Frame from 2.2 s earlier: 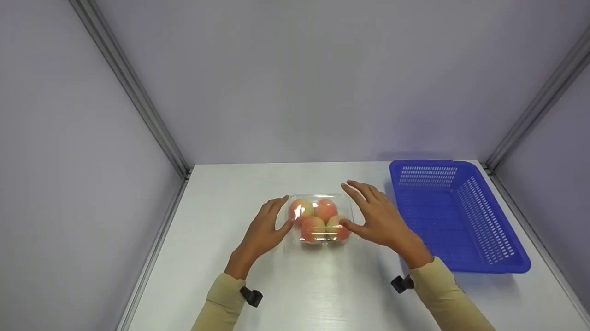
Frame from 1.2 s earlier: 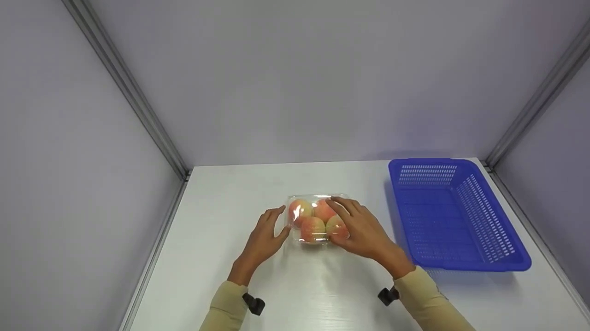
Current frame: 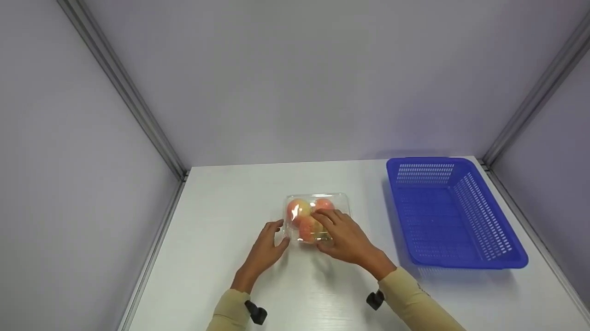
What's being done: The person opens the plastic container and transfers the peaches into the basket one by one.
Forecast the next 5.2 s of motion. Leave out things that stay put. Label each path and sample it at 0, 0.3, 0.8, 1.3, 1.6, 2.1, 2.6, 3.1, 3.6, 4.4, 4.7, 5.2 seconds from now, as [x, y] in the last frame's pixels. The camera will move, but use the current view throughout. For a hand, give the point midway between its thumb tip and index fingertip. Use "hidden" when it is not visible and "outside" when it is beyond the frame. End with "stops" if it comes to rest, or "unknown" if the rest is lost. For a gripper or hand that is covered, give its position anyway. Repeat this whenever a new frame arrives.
left hand: [288, 226] [289, 227] [289, 232] [291, 237] [294, 241] [295, 240] [296, 240] stops

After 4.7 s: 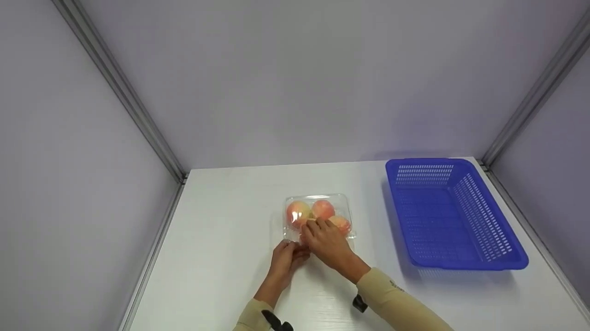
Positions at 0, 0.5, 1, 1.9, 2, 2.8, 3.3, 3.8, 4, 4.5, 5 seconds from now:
left hand: [299, 241] [300, 240] [299, 240] [299, 241] [298, 241] [300, 242] [298, 241] [292, 238] [291, 235] [297, 230] [305, 229]
right hand: [306, 228] [308, 228] [308, 228] [308, 228] [309, 226] [309, 227] [307, 230] [309, 231] [313, 230] [323, 227] [334, 226]

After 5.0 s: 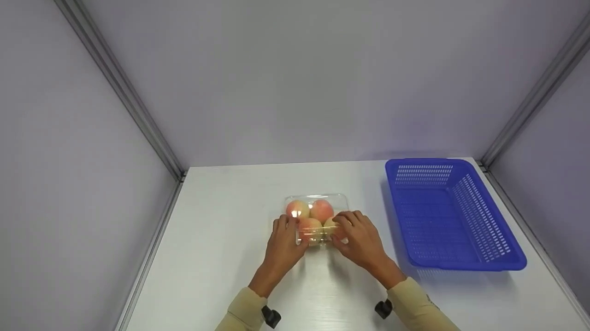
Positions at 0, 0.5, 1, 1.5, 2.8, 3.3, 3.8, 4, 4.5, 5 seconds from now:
left hand: [304, 228] [317, 226] [327, 228] stops
right hand: [333, 226] [345, 227] [350, 229] [351, 231] [347, 232] [347, 232] [347, 233] [346, 234] stops

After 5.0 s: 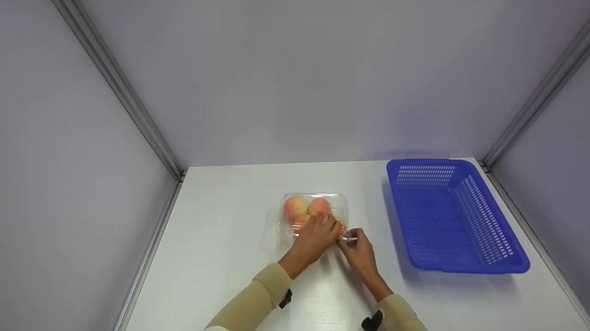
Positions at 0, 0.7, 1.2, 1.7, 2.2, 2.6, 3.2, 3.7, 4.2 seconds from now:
left hand: [330, 227] [332, 220] [332, 214] [333, 207] [333, 200] [325, 192] [298, 176] [287, 170] [287, 181]

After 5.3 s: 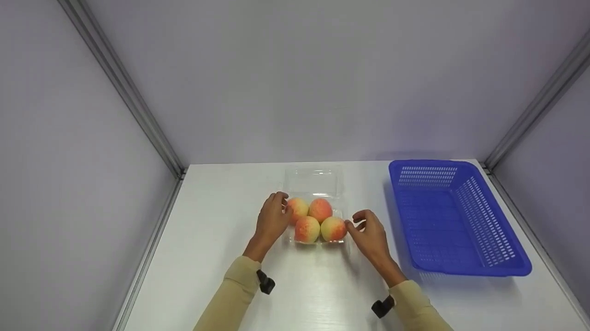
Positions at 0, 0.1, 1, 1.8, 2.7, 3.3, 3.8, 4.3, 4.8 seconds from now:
left hand: [290, 201] [290, 203] [288, 216] [286, 224] stops
right hand: [350, 219] [350, 217] [340, 210] [329, 212] [326, 224] stops

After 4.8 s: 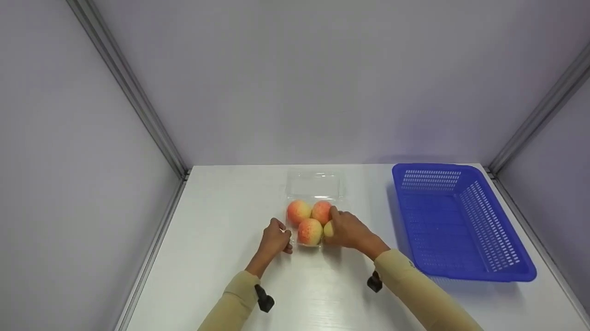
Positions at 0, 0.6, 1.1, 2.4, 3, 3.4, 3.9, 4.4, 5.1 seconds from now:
yellow-red peach: [335, 231] [335, 230] [336, 229] [336, 224] [336, 220] [336, 217] [340, 214] [343, 211] [349, 204]
right hand: [327, 226] [327, 227] [327, 226] [328, 222] [328, 219] [329, 218] [331, 215] [333, 213] [342, 205]

